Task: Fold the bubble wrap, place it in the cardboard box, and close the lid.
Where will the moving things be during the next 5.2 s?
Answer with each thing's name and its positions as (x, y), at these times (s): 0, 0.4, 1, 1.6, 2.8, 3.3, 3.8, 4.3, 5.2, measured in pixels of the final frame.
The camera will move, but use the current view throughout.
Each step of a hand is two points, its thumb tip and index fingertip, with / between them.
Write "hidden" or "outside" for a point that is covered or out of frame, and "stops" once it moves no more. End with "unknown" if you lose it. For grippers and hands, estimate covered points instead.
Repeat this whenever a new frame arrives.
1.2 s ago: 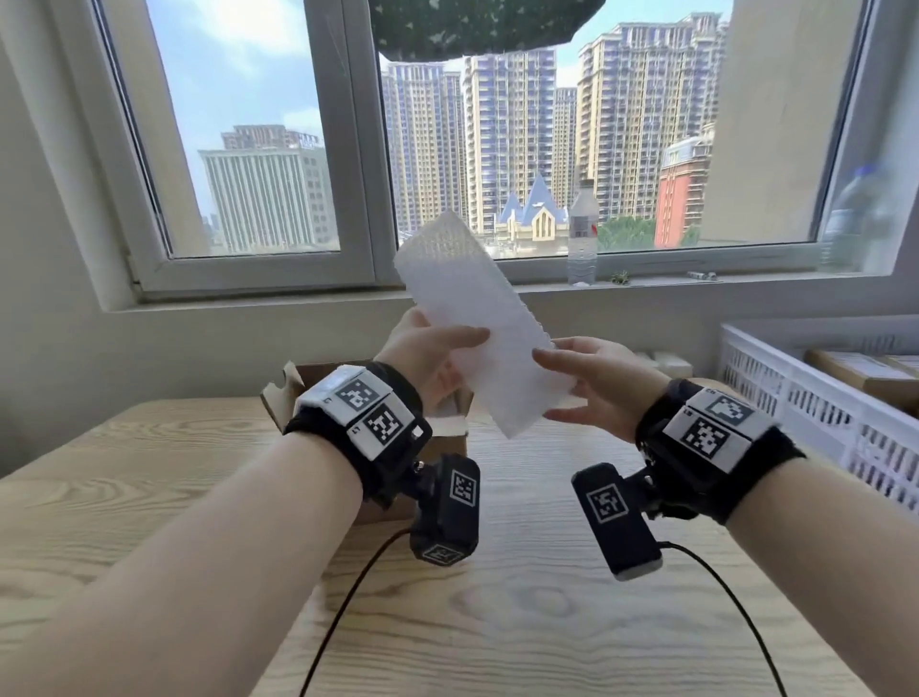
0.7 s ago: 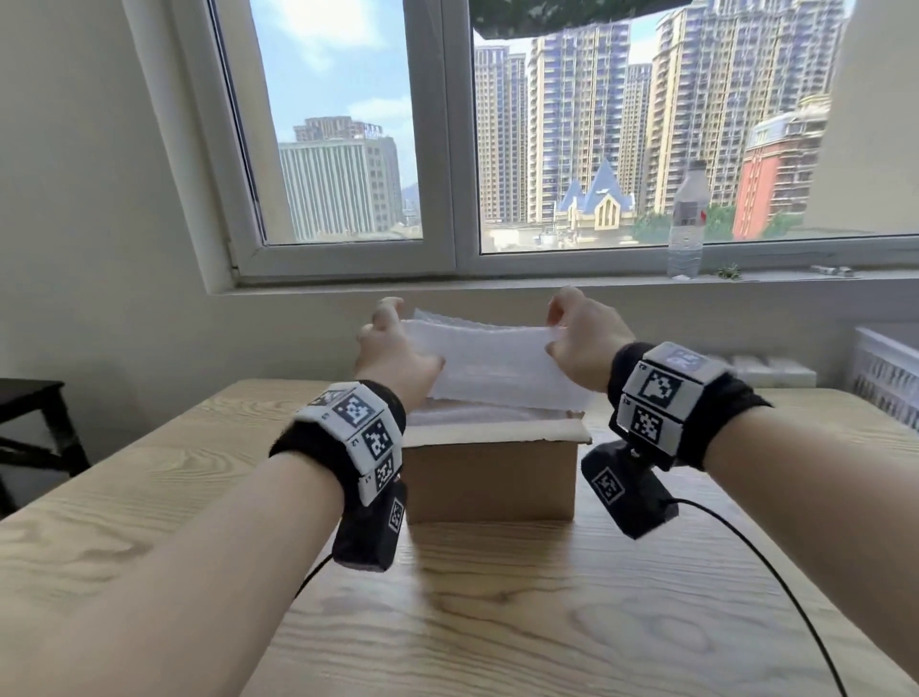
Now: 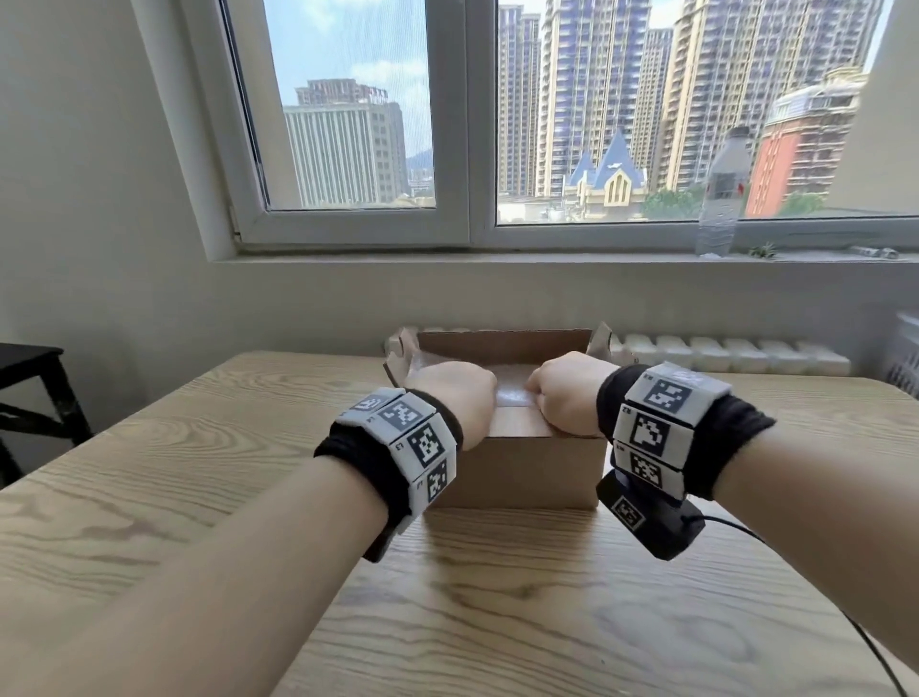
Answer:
left hand: (481, 392)/(480, 398) (538, 442)/(494, 414) (526, 467)/(481, 412) (496, 460)/(492, 395) (498, 460)/(486, 405) (490, 410)/(456, 336) (440, 402)/(453, 406) (482, 445)/(461, 403) (457, 381)/(454, 360)
right hand: (540, 396)/(537, 399) (511, 414)/(524, 410) (499, 406)/(514, 393) (517, 469)/(514, 406) (518, 463)/(528, 360) (517, 476)/(508, 392) (510, 469)/(532, 357) (522, 460)/(551, 393) (551, 390)/(599, 338)

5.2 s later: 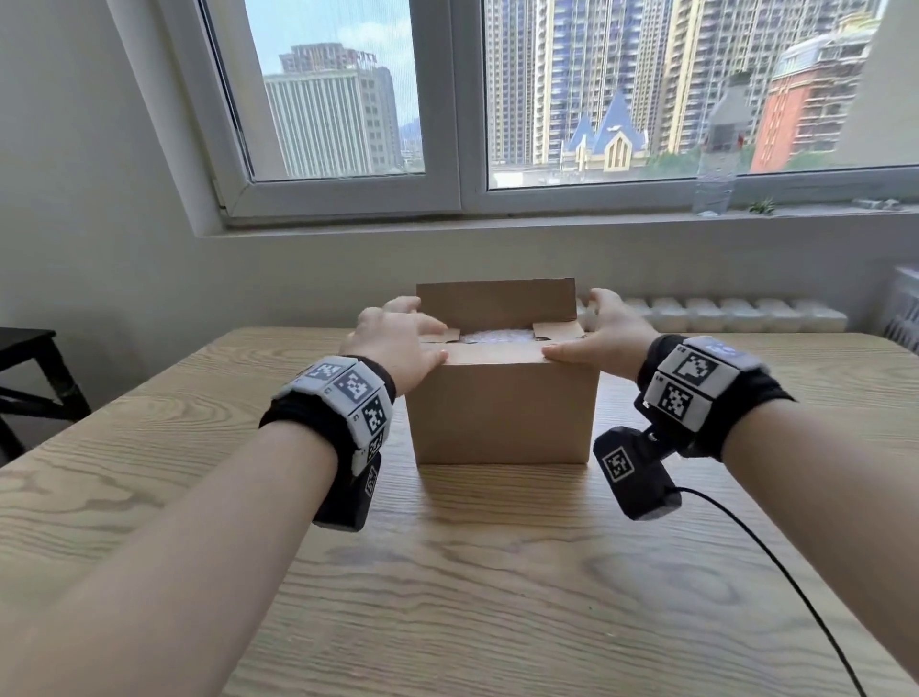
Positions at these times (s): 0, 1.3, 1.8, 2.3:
brown cardboard box: (501, 391) (501, 379) (504, 353) (502, 351)
left hand: (446, 344)/(443, 325) (478, 351)/(456, 336) (486, 333)/(467, 310) (489, 338)/(460, 301)
right hand: (541, 350)/(590, 297) (518, 345)/(542, 357) (517, 329)/(526, 315) (512, 327)/(523, 311)

